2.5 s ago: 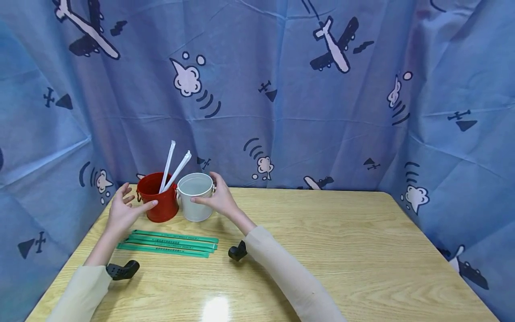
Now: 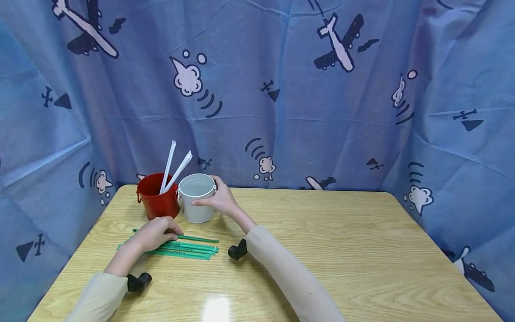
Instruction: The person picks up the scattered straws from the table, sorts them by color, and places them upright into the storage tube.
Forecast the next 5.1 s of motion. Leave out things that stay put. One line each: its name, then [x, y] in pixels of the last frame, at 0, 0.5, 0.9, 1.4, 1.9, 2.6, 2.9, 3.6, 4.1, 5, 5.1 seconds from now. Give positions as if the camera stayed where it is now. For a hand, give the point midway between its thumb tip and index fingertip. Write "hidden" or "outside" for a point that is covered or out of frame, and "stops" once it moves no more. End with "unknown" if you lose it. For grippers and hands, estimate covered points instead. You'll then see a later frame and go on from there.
green wrapped straw: [175, 235] [173, 226] [175, 214] [171, 185] [170, 153] [191, 170] [197, 173] [212, 180] stops
left hand: [189, 236] [187, 226] [187, 214] [181, 188] [182, 159] [201, 168] [205, 174] [203, 193] [202, 210] [195, 235] [195, 237]

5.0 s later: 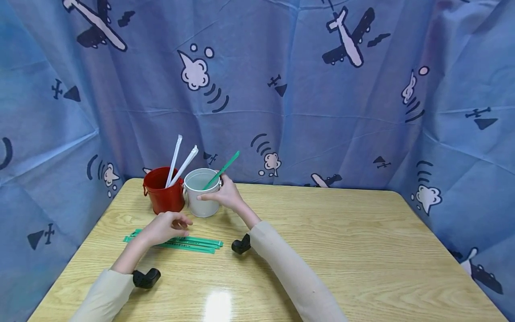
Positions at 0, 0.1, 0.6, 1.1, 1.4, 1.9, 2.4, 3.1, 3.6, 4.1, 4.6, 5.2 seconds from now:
green wrapped straw: [179, 240] [179, 240] [179, 240] [178, 238] [177, 233] [182, 216] [185, 196] [185, 157] [188, 148] [200, 167] [207, 173] [218, 176]
left hand: [200, 229] [200, 230] [197, 235] [196, 237] [195, 232] [193, 216] [197, 192] [195, 155] [197, 148] [208, 166] [213, 174] [207, 179]

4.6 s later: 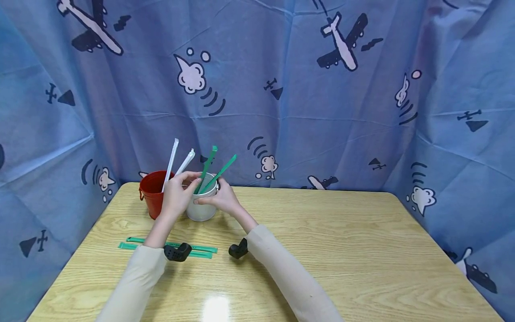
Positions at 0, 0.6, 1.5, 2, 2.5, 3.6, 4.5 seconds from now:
green wrapped straw: [204, 176] [215, 179] stops
green wrapped straw: [165, 251] [165, 251] [165, 251] [165, 251] [166, 252] [161, 261] [171, 236]
left hand: [210, 177] [204, 182] [201, 222] [196, 245] [195, 248] [195, 254] [197, 229]

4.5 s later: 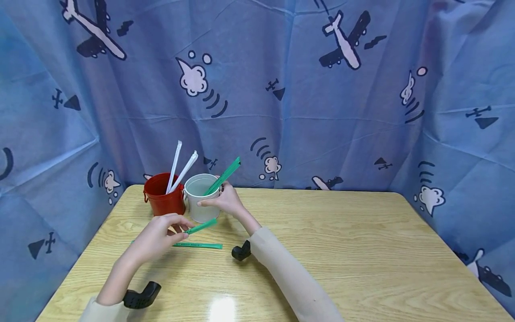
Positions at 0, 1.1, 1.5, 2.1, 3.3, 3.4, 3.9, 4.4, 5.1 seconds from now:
green wrapped straw: [174, 238] [197, 199] [203, 179] [203, 166] [213, 187] [217, 184] stops
left hand: [200, 231] [220, 186] [220, 167] [219, 152] [222, 178] [222, 178] [217, 183] [211, 199] [209, 230]

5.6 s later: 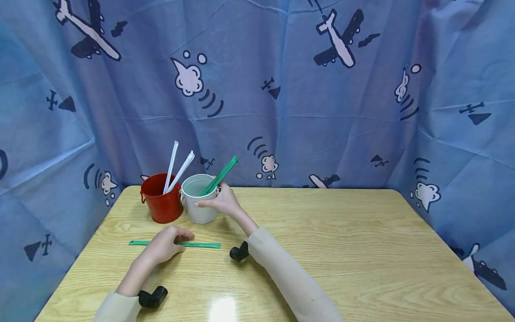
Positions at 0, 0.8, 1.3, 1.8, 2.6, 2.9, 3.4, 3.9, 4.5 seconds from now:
green wrapped straw: [175, 244] [172, 246] [169, 239] [178, 227] [184, 200] [186, 189] [188, 165] [189, 152] [202, 170]
left hand: [198, 243] [196, 244] [193, 233] [195, 221] [198, 194] [200, 180] [198, 157] [197, 150] [209, 167]

